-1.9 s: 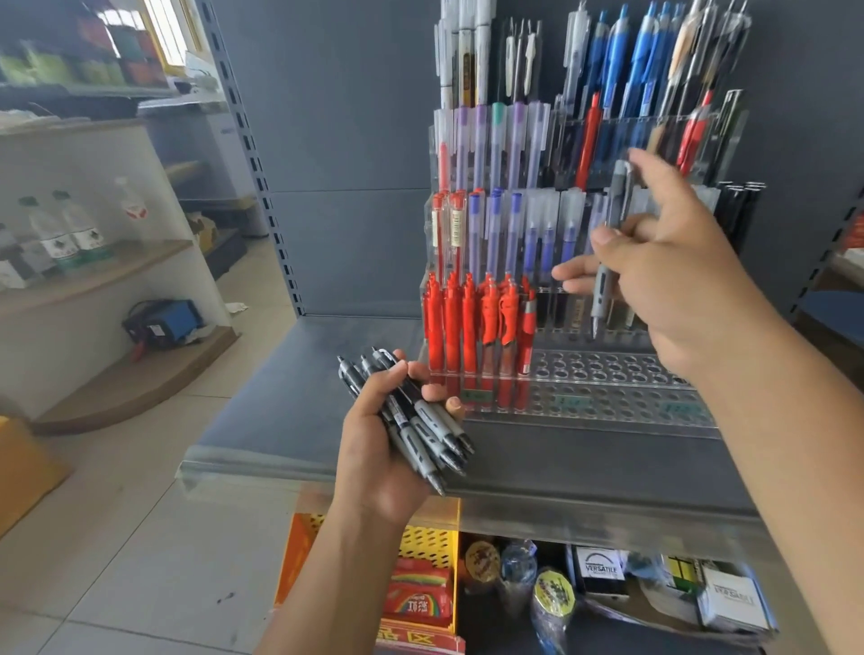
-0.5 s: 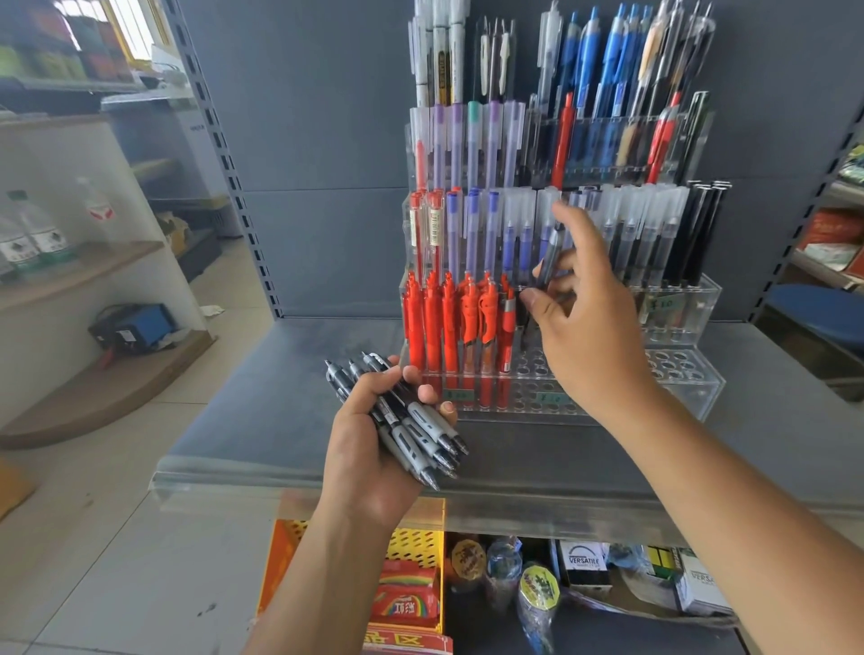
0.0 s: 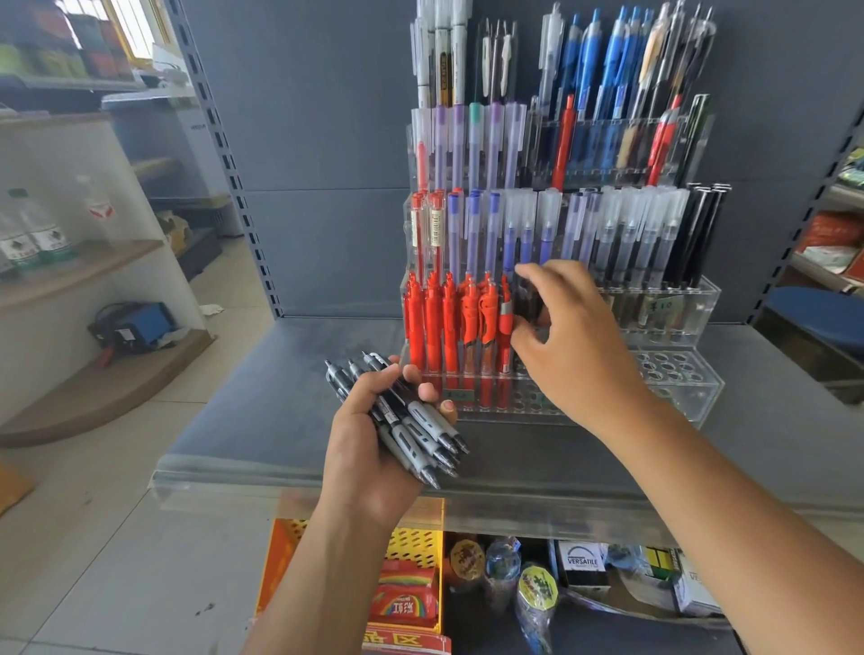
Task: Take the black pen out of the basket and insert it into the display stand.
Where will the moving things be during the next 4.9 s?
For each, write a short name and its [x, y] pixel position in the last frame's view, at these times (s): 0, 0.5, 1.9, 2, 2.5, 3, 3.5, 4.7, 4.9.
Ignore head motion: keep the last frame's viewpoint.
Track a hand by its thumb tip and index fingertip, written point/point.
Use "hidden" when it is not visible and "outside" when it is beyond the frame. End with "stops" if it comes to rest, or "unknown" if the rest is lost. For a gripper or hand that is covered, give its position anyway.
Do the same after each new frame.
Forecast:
bunch of black and grey pens: [402, 419] [380, 421] [395, 418] [395, 418] [396, 420] [396, 418] [380, 420] [364, 398] [366, 406]
black and grey pen: hidden hidden [555, 273] [558, 274] [541, 290] [527, 316] [523, 330] stops
left hand: [407, 368]/[410, 357] [364, 350]/[424, 355] [377, 353]/[408, 349] [377, 354]/[406, 349] [378, 354]/[406, 350] [378, 352]/[408, 347] [380, 360]/[423, 353] [350, 346]/[418, 356] [370, 353]/[414, 354]
right hand: [515, 318]/[517, 265] [383, 371]/[391, 379] [535, 277]/[577, 169] [539, 281]/[578, 181] [520, 313]/[545, 218] [522, 323]/[516, 274] [396, 359]/[376, 347] [376, 357]/[395, 374] [387, 350]/[399, 366]

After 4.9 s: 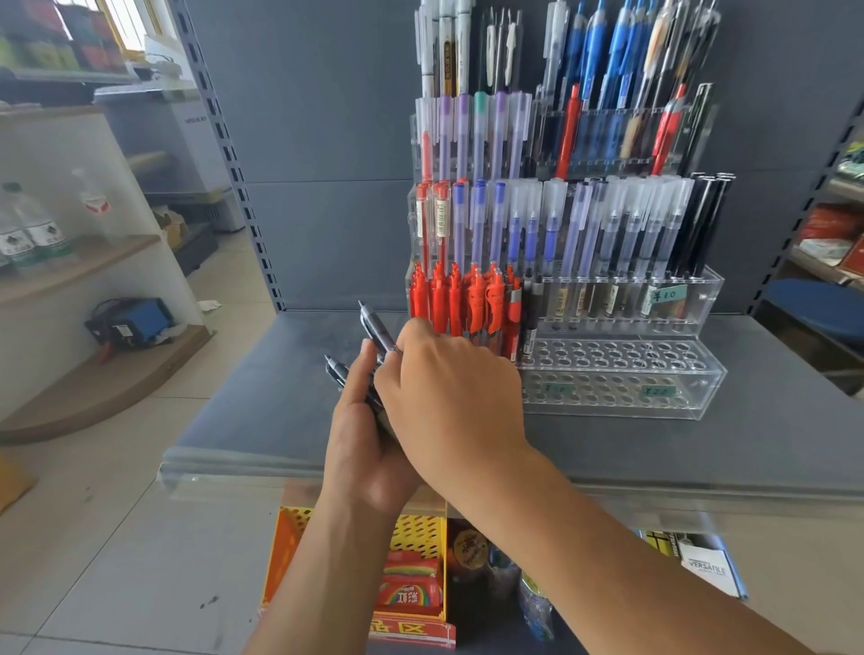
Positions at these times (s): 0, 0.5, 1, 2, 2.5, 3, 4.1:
bunch of black and grey pens: [374, 396] [387, 411] [406, 410] [409, 411] [410, 411] [409, 411] [393, 415]
black and grey pen: [383, 339] [400, 320] [461, 271] [558, 255] [560, 275] [538, 306] [531, 317]
left hand: [377, 344]/[421, 344] [400, 356]/[419, 349] [403, 352]/[414, 362] [401, 353]/[409, 358] [402, 353]/[410, 360] [402, 353]/[410, 360] [397, 360]/[419, 363]
right hand: [395, 339]/[407, 356] [399, 335]/[387, 263] [431, 306]/[459, 161] [533, 264]/[588, 145] [539, 281]/[581, 202] [527, 299]/[538, 254] [402, 364]/[391, 338]

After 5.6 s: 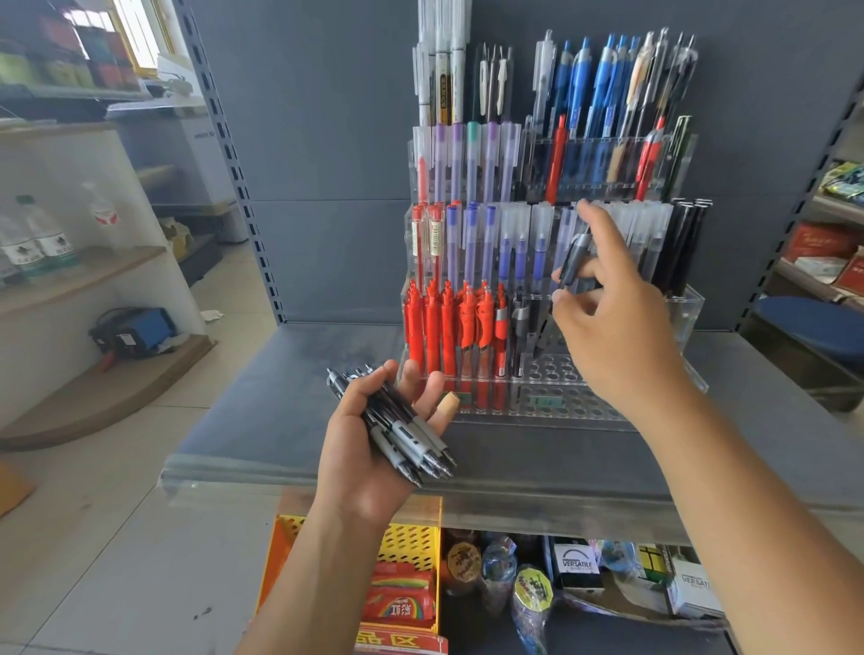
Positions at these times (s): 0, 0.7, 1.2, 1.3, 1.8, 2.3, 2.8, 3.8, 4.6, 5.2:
black and grey pen: [563, 281] [535, 317] [535, 322] [534, 322] [534, 326] [534, 326] [534, 326] [534, 326] hidden hidden
black and grey pen: hidden hidden hidden hidden hidden hidden [413, 358] [567, 278] [538, 315] [535, 325]
left hand: [399, 371]/[420, 371] [397, 372]/[415, 373] [396, 371]/[413, 372] [393, 368]/[409, 365] [364, 360]/[415, 363] [369, 363]/[398, 348] [381, 367]/[400, 357] [383, 367]/[401, 362] [383, 367]/[402, 360] [364, 352]/[397, 358]
right hand: [563, 287]/[584, 197] [545, 315]/[523, 269] [540, 280]/[517, 243] [508, 279]/[484, 254] [390, 373]/[376, 364] [401, 409]/[384, 383] [392, 361]/[391, 308] [559, 282]/[591, 200] [535, 324]/[528, 273] [474, 304]/[452, 281]

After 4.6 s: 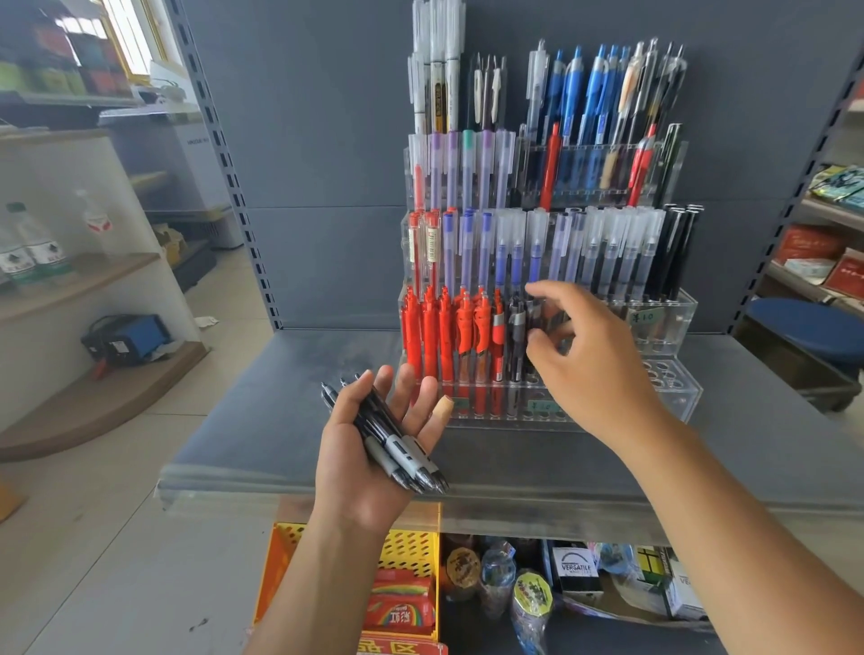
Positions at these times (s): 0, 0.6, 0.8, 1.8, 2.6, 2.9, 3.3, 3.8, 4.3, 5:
bunch of black and grey pens: [387, 435] [389, 434] [378, 433] [359, 414] [387, 435] stops
black and grey pen: hidden hidden hidden hidden [416, 319] [506, 287] [585, 276] [562, 299] [546, 320] [537, 339]
left hand: [381, 373]/[400, 366] [362, 359]/[395, 364] [341, 364]/[414, 360] [352, 364]/[422, 366] [377, 374]/[394, 371] stops
right hand: [531, 329]/[524, 278] [472, 310]/[450, 287] [388, 376]/[375, 371] [379, 385]/[384, 395] [407, 321]/[427, 336] [496, 266]/[502, 204] [572, 263]/[608, 170] [548, 293]/[568, 223] [531, 327]/[540, 259] [521, 323]/[522, 280]

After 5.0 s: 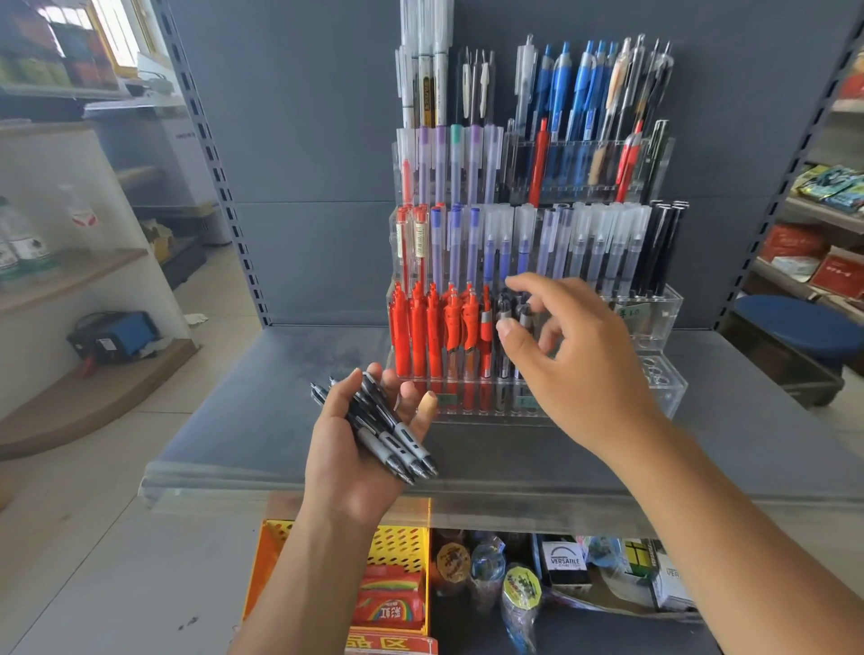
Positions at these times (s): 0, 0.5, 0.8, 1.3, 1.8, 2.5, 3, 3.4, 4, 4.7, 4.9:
black and grey pen: hidden hidden [375, 385] [428, 382] [580, 259] [550, 286] [538, 318] [537, 323] [535, 330] stops
black and grey pen: hidden hidden hidden hidden hidden hidden hidden hidden hidden [404, 398] [425, 363]
left hand: [370, 368]/[386, 368] [365, 370]/[393, 356] [360, 372]/[390, 373] [367, 371]/[394, 355] [367, 373]/[393, 358] [368, 372]/[392, 359] [368, 373]/[392, 359] [369, 373]/[394, 359] [340, 365]/[392, 356] [355, 370]/[397, 356] [361, 369]/[393, 358]
right hand: [508, 319]/[509, 275] [392, 371]/[383, 374] [373, 383]/[368, 369] [399, 353]/[377, 285] [585, 240]/[598, 166] [544, 291]/[548, 231] [547, 307]/[533, 262] [481, 283]/[456, 264] [362, 388]/[368, 384] [385, 372]/[376, 315] [410, 345]/[392, 256]

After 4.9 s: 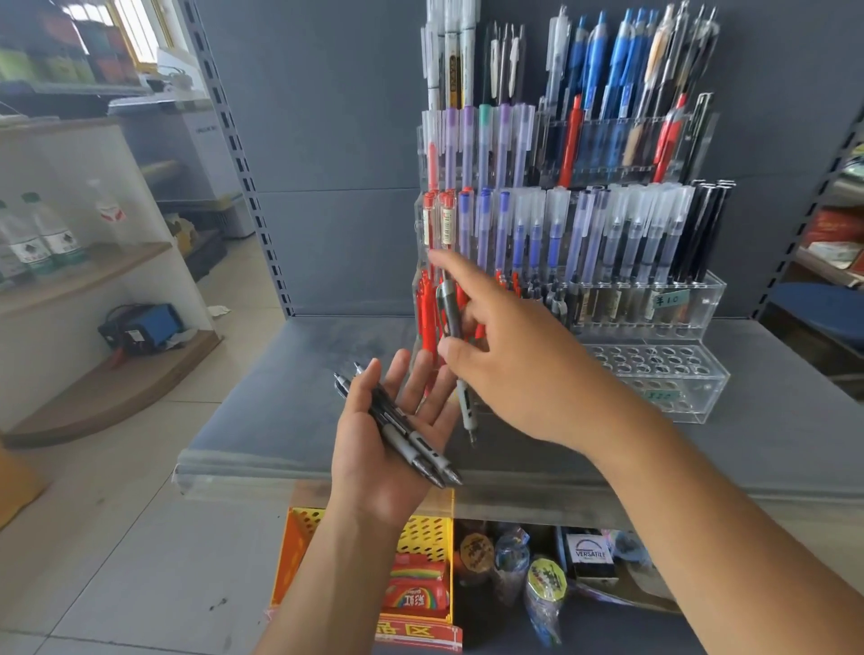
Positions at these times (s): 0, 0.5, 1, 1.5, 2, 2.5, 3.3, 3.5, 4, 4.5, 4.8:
bunch of black and grey pens: [400, 429] [397, 425] [389, 424] [392, 424] [370, 391] [377, 387] [408, 424] [404, 420] stops
black and grey pen: [458, 351] [600, 271] [578, 298] [572, 322] [572, 322] [572, 322] [572, 322] [572, 322] [572, 322] [572, 322] hidden
black and grey pen: hidden hidden hidden hidden hidden hidden [423, 317] [456, 278] [592, 232] [616, 282] [594, 292]
left hand: [388, 359]/[420, 348] [335, 351]/[414, 343] [304, 375]/[410, 346] [318, 385]/[406, 348] [344, 366]/[427, 348] [365, 367]/[437, 361] [400, 361]/[429, 352] [389, 359]/[416, 356] [388, 357]/[410, 364] [412, 372]/[413, 358] [395, 358]/[408, 353]
right hand: [440, 334]/[422, 242] [590, 259]/[614, 171] [568, 296]/[577, 234] [598, 272]/[585, 236] [348, 390]/[372, 398] [381, 383]/[401, 390] [412, 324]/[403, 248] [439, 301]/[445, 179] [562, 245]/[636, 88] [597, 262]/[649, 190] [571, 289]/[608, 217]

